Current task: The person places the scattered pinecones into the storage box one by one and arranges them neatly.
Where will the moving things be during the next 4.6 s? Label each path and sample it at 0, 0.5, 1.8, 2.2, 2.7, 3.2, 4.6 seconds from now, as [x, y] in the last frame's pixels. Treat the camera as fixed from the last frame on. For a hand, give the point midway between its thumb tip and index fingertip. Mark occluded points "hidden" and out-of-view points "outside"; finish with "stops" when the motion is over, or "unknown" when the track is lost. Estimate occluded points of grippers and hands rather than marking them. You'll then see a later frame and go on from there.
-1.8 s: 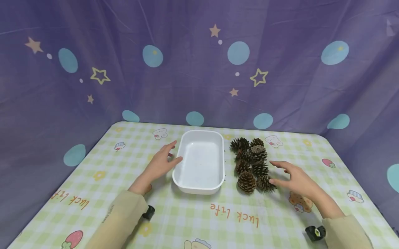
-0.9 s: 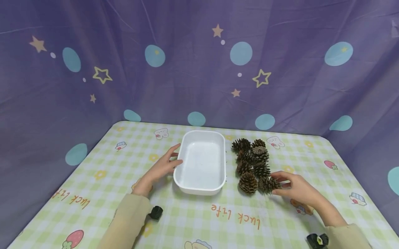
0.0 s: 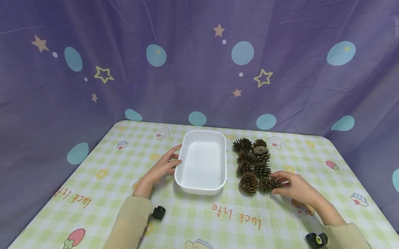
brown pinecone: [269, 184] [270, 182] [258, 159] [250, 153] [243, 148] [236, 146] [214, 142]
right hand: [265, 183] [267, 180] [249, 158] [240, 153] [233, 148] [225, 144] [205, 139]

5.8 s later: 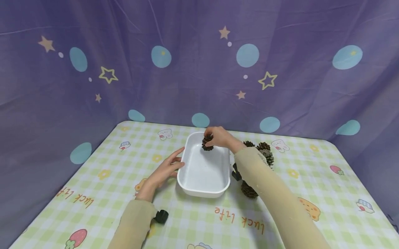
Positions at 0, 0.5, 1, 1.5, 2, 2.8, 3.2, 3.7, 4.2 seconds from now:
right hand: [200, 140] [198, 142] [195, 143] [197, 142] [201, 140] [205, 141] [209, 144] [219, 152] [232, 160]

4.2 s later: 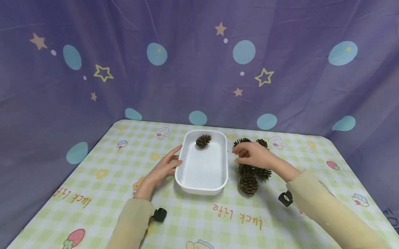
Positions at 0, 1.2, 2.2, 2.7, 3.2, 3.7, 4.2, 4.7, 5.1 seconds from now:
round brown pinecone: [249, 184] [249, 184] [249, 183] [250, 182] [249, 182] [247, 173] [245, 166] [239, 160] [233, 153]
right hand: [229, 158] [240, 176] [241, 181] [242, 182] [242, 181] [238, 173] [235, 164] [230, 158] [225, 151]

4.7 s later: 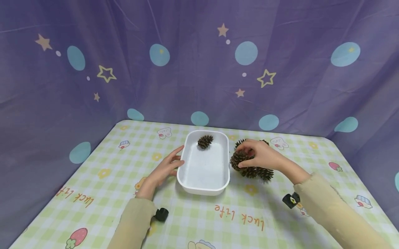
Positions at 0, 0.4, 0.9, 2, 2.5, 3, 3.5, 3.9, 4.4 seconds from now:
round brown pinecone: [241, 161] [235, 154] [229, 149] [217, 145] [215, 148] [216, 147] [217, 145] stops
right hand: [232, 158] [227, 152] [220, 147] [208, 144] [207, 146] [208, 146] [209, 144] stops

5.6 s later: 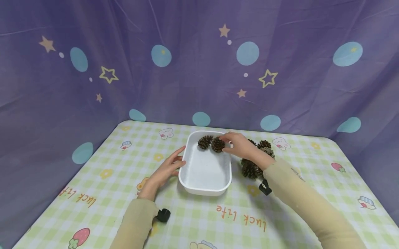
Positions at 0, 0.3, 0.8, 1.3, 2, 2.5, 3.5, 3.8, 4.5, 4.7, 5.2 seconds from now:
dark brown pinecone: hidden [267, 173] [267, 173] [267, 173] [267, 173] [268, 171] [268, 171] [270, 167] [261, 159] [255, 156] [244, 150]
right hand: [216, 145] [220, 150] [235, 154] [248, 159] [259, 167] [260, 170] [261, 170] [264, 167] [254, 159] [248, 156] [235, 151]

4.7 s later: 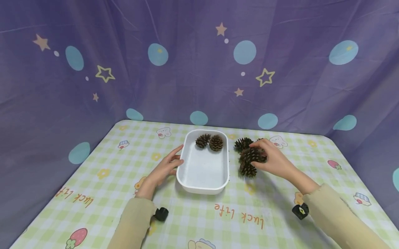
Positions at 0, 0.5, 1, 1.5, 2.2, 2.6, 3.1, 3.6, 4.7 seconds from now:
dark brown pinecone: [252, 155] [241, 149] [229, 147] [220, 144] [214, 151] [214, 153] stops
right hand: [246, 154] [233, 149] [220, 146] [211, 144] [205, 150] [205, 152] [205, 156] [206, 153] [227, 153]

